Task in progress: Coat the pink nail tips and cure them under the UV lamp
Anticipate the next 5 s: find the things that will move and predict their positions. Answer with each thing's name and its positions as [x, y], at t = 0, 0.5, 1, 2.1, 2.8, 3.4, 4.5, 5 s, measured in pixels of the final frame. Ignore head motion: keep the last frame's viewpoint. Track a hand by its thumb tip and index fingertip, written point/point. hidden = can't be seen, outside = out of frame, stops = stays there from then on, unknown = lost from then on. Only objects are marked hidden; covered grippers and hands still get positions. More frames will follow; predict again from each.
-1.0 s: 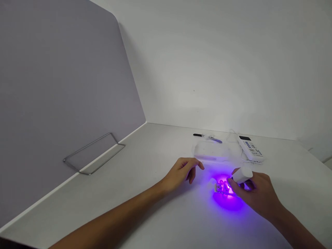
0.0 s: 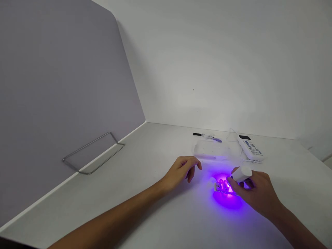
left hand: [196, 160]/[199, 173] [193, 164]/[201, 169] [192, 165]/[201, 169] [194, 158]/[199, 171] [193, 157]/[199, 171] [192, 161]/[200, 165] [192, 166]/[199, 160] [193, 161]/[198, 157]

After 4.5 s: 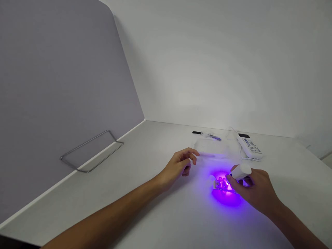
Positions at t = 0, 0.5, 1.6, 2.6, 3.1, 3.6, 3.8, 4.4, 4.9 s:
small white handheld UV lamp: [240, 172] [240, 172] [244, 171] [242, 172] [243, 171] [242, 170] [246, 167] [242, 168] [236, 170]
right hand: [227, 175]/[232, 181] [228, 175]/[233, 180] [231, 174]/[234, 180] [231, 173]/[237, 181] [233, 171]/[239, 180] [233, 171]/[239, 180] [233, 169]/[238, 177] [229, 171]/[235, 181] [225, 174]/[233, 183]

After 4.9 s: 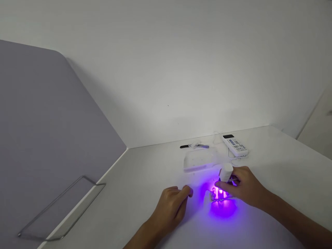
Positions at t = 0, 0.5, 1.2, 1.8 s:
left hand: [182, 194]/[192, 198] [182, 189]/[189, 195] [183, 188]/[190, 193] [184, 187]/[191, 191]

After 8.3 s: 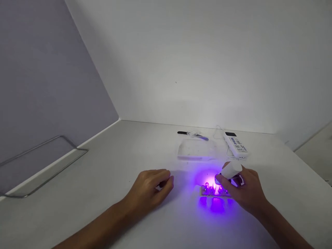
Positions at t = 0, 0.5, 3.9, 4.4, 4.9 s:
left hand: [170, 177]/[159, 192] [164, 178]/[178, 179] unknown
right hand: [216, 176]/[221, 179] [216, 178]/[221, 181] [217, 184]/[219, 181] [217, 181]/[222, 185] [216, 181]/[222, 184]

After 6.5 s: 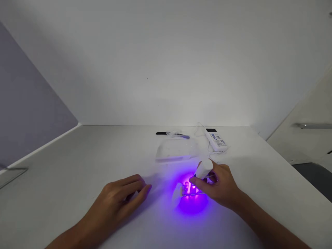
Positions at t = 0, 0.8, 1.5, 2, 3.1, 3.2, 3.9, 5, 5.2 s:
left hand: [148, 186]/[144, 197] [145, 185]/[134, 203] [145, 184]/[131, 202] [145, 184]/[147, 192] [146, 185]/[142, 200] [146, 185]/[140, 201] [146, 184]/[137, 202] [145, 182]/[131, 204] [129, 171]/[128, 191]

